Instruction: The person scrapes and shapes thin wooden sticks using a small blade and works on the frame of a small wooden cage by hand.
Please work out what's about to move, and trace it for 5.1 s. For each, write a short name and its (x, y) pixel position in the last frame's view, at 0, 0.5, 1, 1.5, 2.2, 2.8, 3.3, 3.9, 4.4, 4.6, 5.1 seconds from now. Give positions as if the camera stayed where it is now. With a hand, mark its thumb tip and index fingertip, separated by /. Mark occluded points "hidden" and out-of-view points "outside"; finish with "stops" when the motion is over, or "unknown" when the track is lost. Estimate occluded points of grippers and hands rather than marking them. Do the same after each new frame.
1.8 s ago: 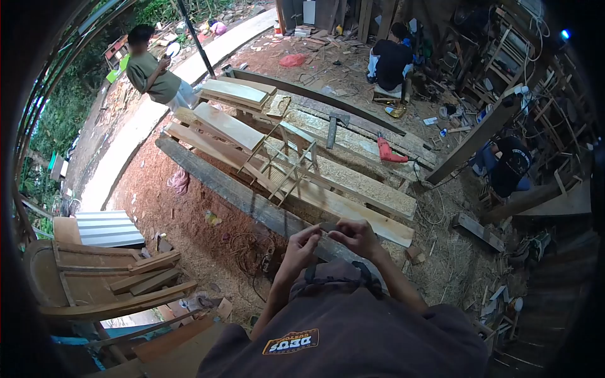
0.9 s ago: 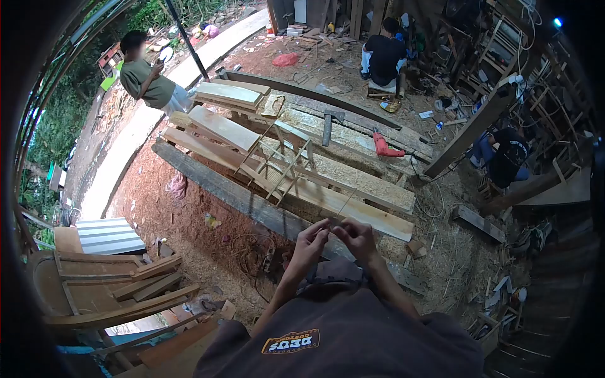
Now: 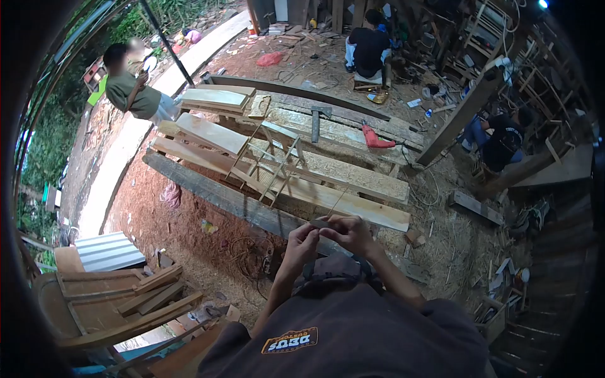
small knife: (321, 224) (347, 192) (329, 212) (367, 187) (382, 211) (445, 211) (456, 206) (453, 200) (456, 222) (461, 219) (460, 209)
thin wooden stick: (328, 214) (332, 202) (336, 207) (342, 215) (387, 203) (441, 209) (459, 217) (450, 209) (459, 218) (463, 215) (460, 212)
left hand: (317, 230)/(324, 221) (320, 223)/(325, 209) (327, 224)/(333, 215) (325, 226)/(332, 220) (370, 221)/(375, 212) (437, 220)/(439, 217) (453, 227)/(454, 222) (446, 225)/(446, 215) (456, 229)/(457, 227) (460, 228)/(461, 225) (454, 228)/(452, 218)
right hand: (322, 233)/(332, 229) (344, 201)/(350, 203) (332, 222)/(340, 218) (366, 195)/(365, 205) (381, 214)/(386, 216) (445, 220)/(444, 216) (455, 213)/(454, 212) (454, 205)/(450, 205) (461, 226)/(458, 220) (463, 227)/(460, 222) (461, 220)/(460, 214)

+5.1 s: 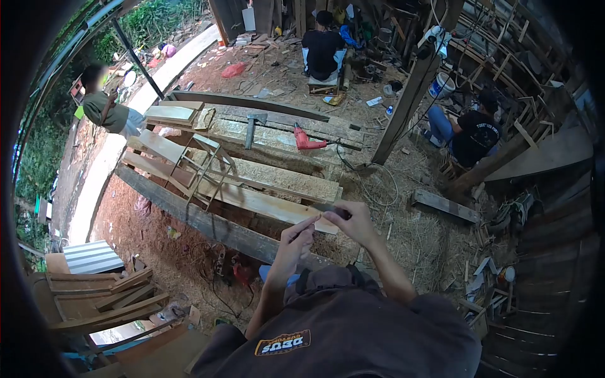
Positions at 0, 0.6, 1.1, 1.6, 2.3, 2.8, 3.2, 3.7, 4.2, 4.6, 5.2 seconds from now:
small knife: (326, 208) (303, 211) (312, 201) (300, 222) (230, 254) (164, 282) (159, 273) (146, 269) (149, 215) (152, 214) (157, 204)
thin wooden stick: (324, 212) (301, 209) (290, 214) (297, 224) (235, 244) (164, 276) (156, 277) (151, 265) (148, 215) (162, 208) (166, 199)
left hand: (310, 230)/(316, 219) (295, 224)/(302, 223) (284, 237)/(287, 223) (291, 239)/(296, 233) (232, 262)/(236, 252) (164, 285)/(166, 274) (155, 290)/(158, 282) (150, 275)/(153, 267) (147, 234)/(149, 224) (158, 224)/(163, 216) (162, 210)/(166, 201)
right hand: (323, 222)/(331, 214) (301, 220)/(309, 213) (309, 210)/(316, 208) (298, 228)/(304, 224) (232, 258)/(240, 250) (165, 282)/(172, 277) (157, 277)/(164, 274) (146, 272)/(153, 268) (149, 219)/(154, 217) (152, 217)/(158, 214) (159, 204)/(166, 202)

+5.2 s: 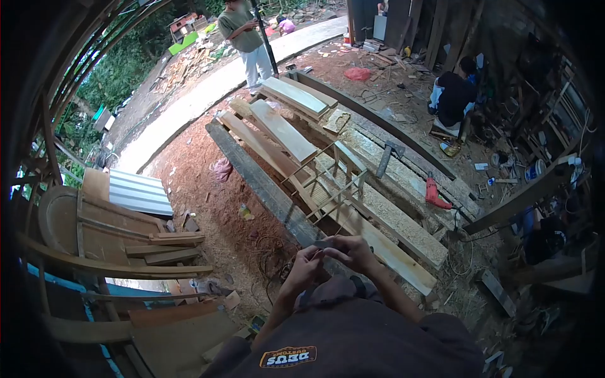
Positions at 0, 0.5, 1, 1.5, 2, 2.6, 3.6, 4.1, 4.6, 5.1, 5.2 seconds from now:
small knife: (323, 244) (331, 229) (299, 260) (306, 268) (331, 241) (348, 233) (324, 248) (294, 267) (304, 252) (307, 249) (309, 247)
thin wooden stick: (333, 237) (321, 236) (301, 251) (314, 260) (319, 257) (337, 246) (315, 257) (299, 255) (302, 253) (311, 245) (312, 243)
left hand: (324, 250)/(329, 238) (311, 257)/(318, 246) (295, 271)/(298, 257) (303, 278)/(310, 266) (308, 276)/(315, 263) (326, 264)/(333, 252) (301, 274)/(309, 260) (287, 277)/(291, 265) (290, 273)/(296, 262) (303, 261)/(306, 251) (306, 261)/(309, 250)
right hand: (329, 247)/(336, 245) (328, 236)/(334, 240) (301, 266)/(309, 265) (309, 271)/(318, 270) (329, 251)/(331, 253) (346, 240)/(350, 243) (323, 253)/(328, 252) (293, 274)/(301, 272) (304, 257)/(311, 257) (307, 257)/(320, 256) (310, 256)/(324, 254)

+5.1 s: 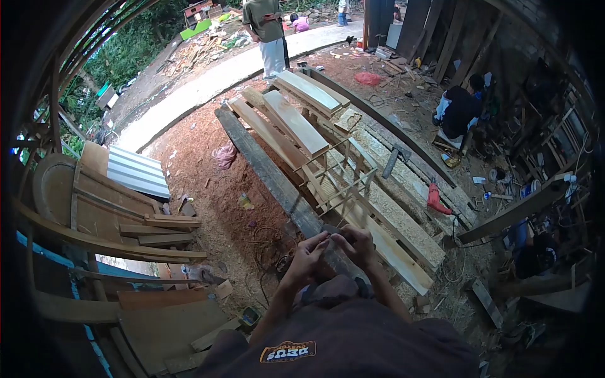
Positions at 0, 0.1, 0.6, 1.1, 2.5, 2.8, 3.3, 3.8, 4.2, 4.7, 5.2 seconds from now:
small knife: (332, 230) (334, 228) (344, 222) (339, 232) (315, 249) (315, 256) (317, 258) (329, 236) (320, 249) (327, 248) (319, 256)
thin wooden stick: (334, 227) (335, 225) (345, 221) (342, 226) (316, 242) (314, 246) (312, 251) (317, 248) stops
left hand: (326, 242)/(327, 233) (329, 242)/(330, 233) (335, 238)/(339, 229) (333, 244)/(336, 234) (312, 259)/(319, 246) (310, 266)/(318, 255) (308, 273)/(314, 260) (309, 269)/(316, 258) (310, 269)/(315, 258) (317, 265)/(321, 252) (316, 263)/(320, 251)
right hand: (332, 237)/(343, 238) (335, 236)/(346, 237) (346, 227)/(353, 229) (339, 238)/(348, 239) (322, 254)/(331, 252) (317, 264)/(327, 262) (320, 265)/(329, 261) (329, 248)/(339, 250) (319, 256)/(328, 256) (328, 256)/(338, 255) (325, 258)/(332, 257)

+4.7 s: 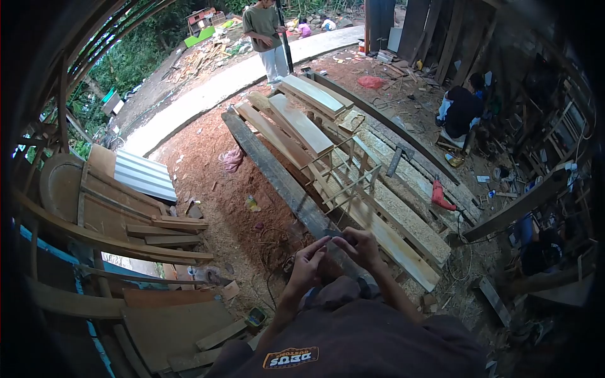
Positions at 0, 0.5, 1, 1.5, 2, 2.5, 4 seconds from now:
small knife: (334, 233) (326, 242) (331, 220) (311, 204) (276, 145) (256, 113) (244, 109)
thin wooden stick: (330, 229) (327, 231) (320, 228) (308, 202) (282, 146) (261, 108) (253, 108)
left hand: (324, 251)/(328, 238) (323, 249)/(327, 238) (311, 250)/(315, 238) (299, 224)/(304, 213) (271, 157)/(279, 152) (248, 118)/(251, 118) (243, 114)/(246, 116)
right hand: (335, 241)/(344, 241) (332, 244)/(338, 243) (328, 230)/(333, 230) (309, 205)/(318, 207) (275, 147)/(287, 150) (253, 114)/(262, 115) (243, 111)/(250, 106)

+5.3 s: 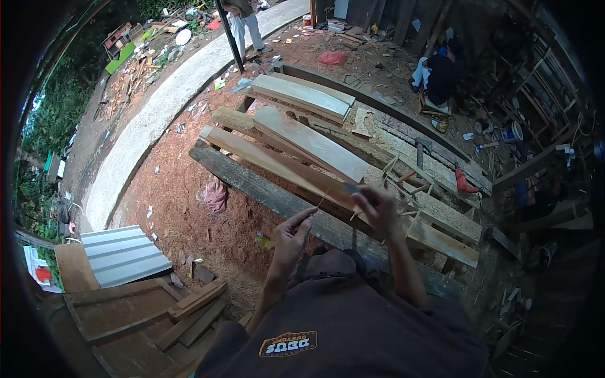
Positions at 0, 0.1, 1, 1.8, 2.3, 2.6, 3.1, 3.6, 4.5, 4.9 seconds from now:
small knife: (352, 190) (333, 206) (313, 227) (337, 205) (354, 184) (351, 190) (332, 208) (330, 207) (315, 221) (336, 187)
thin wooden stick: (320, 203) (322, 201) (320, 217) (327, 210) (323, 206) (333, 207) (326, 203) (327, 204) (323, 208) (322, 205)
left hand: (310, 219)/(314, 209) (312, 216)/(316, 205) (308, 228)/(313, 217) (317, 229)/(322, 220) (312, 225)/(317, 215) (319, 225)/(324, 215) (317, 220)/(321, 208) stops
right hand: (353, 197)/(357, 193) (337, 212)/(340, 208) (321, 230)/(325, 225) (336, 213)/(338, 210) (348, 196)/(351, 197) (345, 195)/(346, 194) (338, 215)/(340, 214) (332, 215)/(338, 212) (320, 228)/(331, 221) (333, 198)/(342, 196)

